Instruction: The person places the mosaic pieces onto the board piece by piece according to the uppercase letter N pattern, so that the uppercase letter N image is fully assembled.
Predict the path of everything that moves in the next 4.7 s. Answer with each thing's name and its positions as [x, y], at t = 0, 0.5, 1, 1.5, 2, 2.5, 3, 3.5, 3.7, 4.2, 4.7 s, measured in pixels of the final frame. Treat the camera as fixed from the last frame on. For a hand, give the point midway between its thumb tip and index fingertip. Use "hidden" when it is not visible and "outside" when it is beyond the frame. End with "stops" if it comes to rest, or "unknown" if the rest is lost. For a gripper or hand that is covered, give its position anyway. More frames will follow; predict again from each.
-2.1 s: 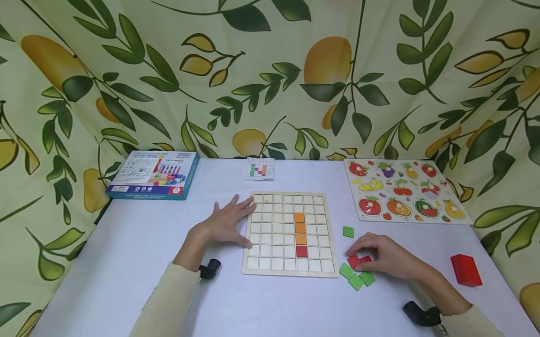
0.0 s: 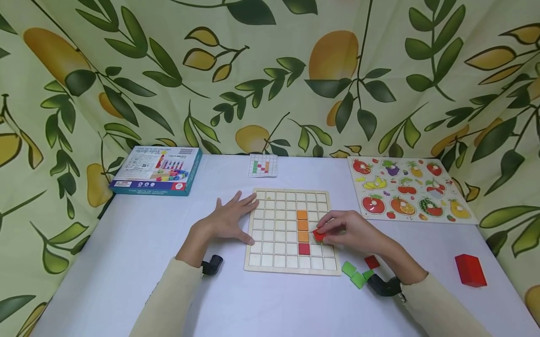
red square tile: [319, 235] [300, 234] [294, 236] stops
right hand: [323, 241] [303, 237] [295, 240] [292, 241] [292, 242] [292, 242] [293, 243] [309, 237] [323, 235] [359, 245] [373, 257]

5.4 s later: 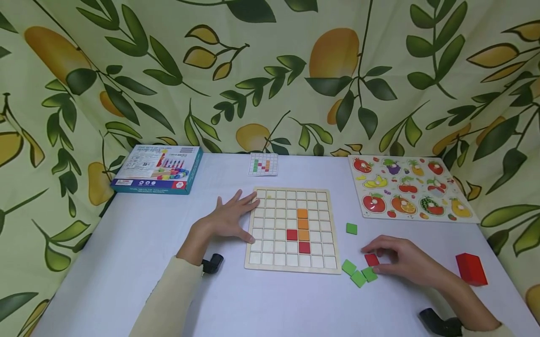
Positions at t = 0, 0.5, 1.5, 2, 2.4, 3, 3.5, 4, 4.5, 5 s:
red square tile: [371, 259] [372, 258] [377, 243] [355, 229] [335, 223] [298, 217] [282, 221] stops
right hand: [369, 264] [371, 267] [375, 251] [359, 235] [337, 227] [297, 223] [282, 224] stops

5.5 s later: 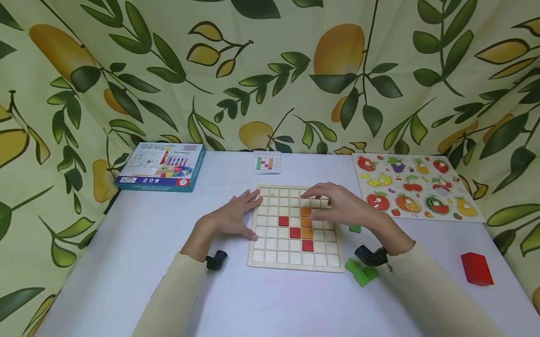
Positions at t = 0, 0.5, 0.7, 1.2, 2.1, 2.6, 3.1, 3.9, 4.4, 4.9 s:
green square tile: [355, 228] [355, 228] [355, 228] [355, 228] [356, 227] [355, 226] [353, 217] [313, 211] [286, 210] [276, 210]
right hand: [308, 209] [338, 217] [347, 224] [355, 231] [355, 231] [355, 229] [354, 222] [314, 214] [285, 214] [275, 213]

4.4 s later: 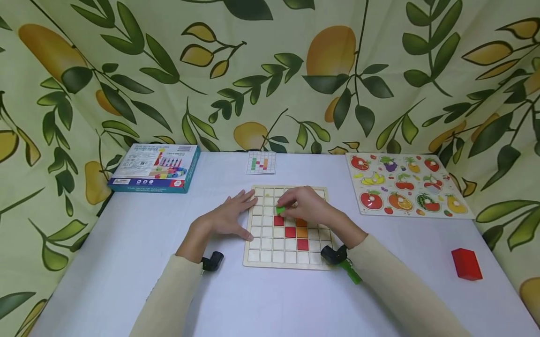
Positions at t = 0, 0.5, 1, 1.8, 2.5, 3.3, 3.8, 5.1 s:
green square tile: [281, 210] [270, 210] stops
green square tile: [356, 276] [356, 276] [356, 276] [356, 276] [356, 276] [356, 276] [356, 276] [358, 247]
right hand: [280, 214] [270, 213] [269, 214] [268, 215] [284, 213] [344, 228] [352, 258] [357, 252]

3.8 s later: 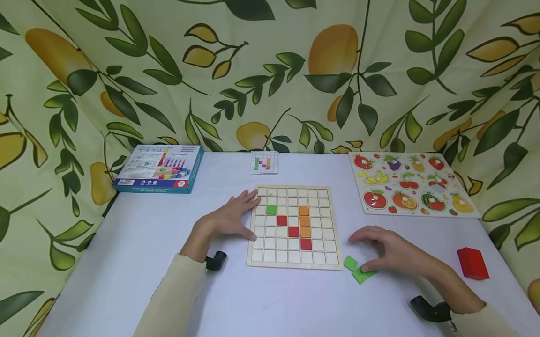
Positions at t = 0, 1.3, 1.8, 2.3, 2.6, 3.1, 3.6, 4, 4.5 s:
green square tile: [359, 276] [361, 246] [361, 240] [350, 233] [334, 225] [304, 219] [282, 219] [272, 219] [271, 220]
right hand: [356, 257] [360, 252] [360, 245] [351, 238] [336, 231] [306, 225] [284, 225] [273, 224] [272, 227]

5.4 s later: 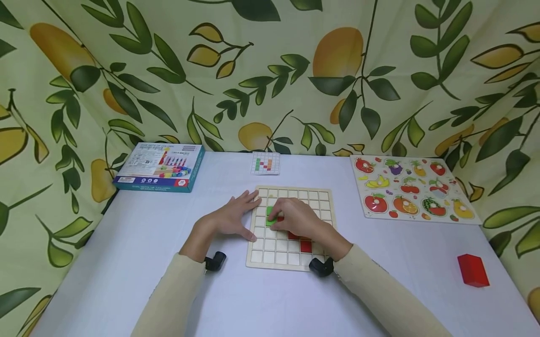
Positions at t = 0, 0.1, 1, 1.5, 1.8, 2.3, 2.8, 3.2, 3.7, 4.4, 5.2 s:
green square tile: [347, 249] [347, 249] [347, 249] [347, 249] [347, 249] [347, 249] [347, 249] [347, 249] [347, 249] [348, 249] [338, 232]
right hand: [272, 228] [271, 228] [273, 225] [291, 219] [314, 218] [346, 230] [352, 245] [351, 251] [350, 253] [351, 254] [343, 239]

